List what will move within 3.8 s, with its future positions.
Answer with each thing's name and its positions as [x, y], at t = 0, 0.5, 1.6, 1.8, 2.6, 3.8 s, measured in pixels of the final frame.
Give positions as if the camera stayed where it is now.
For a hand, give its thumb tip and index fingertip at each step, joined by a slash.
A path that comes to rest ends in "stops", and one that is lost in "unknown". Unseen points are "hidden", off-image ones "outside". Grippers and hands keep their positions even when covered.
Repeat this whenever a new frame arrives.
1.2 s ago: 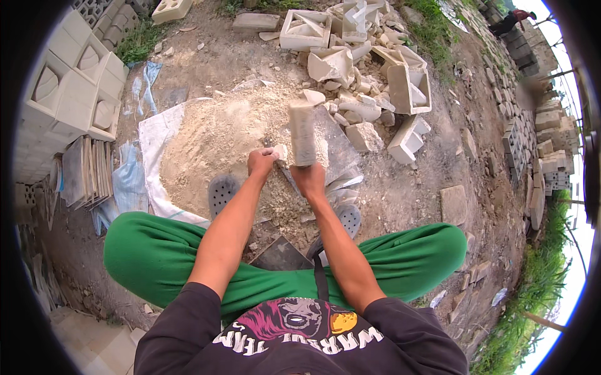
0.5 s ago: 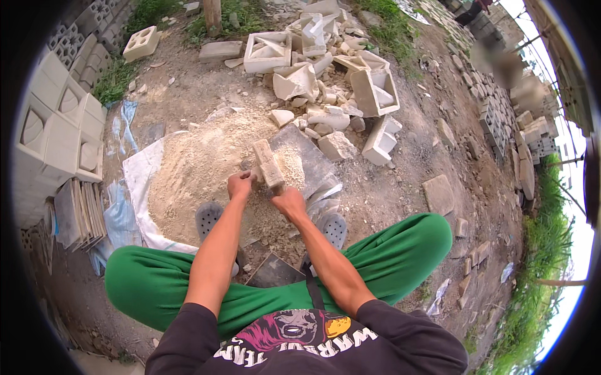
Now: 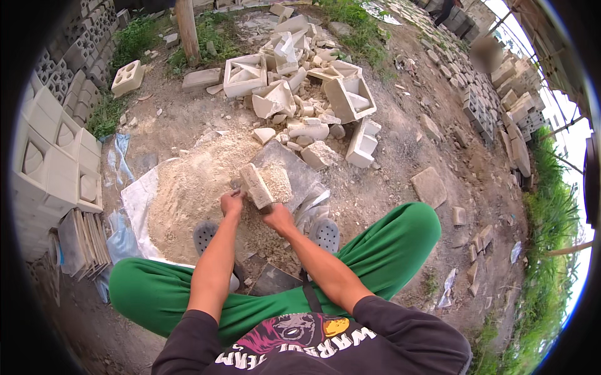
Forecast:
wooden block mallet: [256, 187] [255, 185] [282, 184] [278, 167] [277, 189] [274, 186]
small cream stone chunk: [240, 191] [241, 195] [251, 201] [246, 199] [260, 198] [248, 194]
left hand: [244, 192]/[238, 190] [246, 197]/[237, 199] [251, 202]/[242, 203] [249, 200]/[242, 200] [258, 201]/[251, 195] [252, 200]/[244, 200]
right hand: [263, 214]/[268, 209] [259, 217]/[264, 211] [282, 214]/[288, 218] [278, 204]/[283, 208] [281, 219]/[286, 219] [271, 213]/[276, 214]

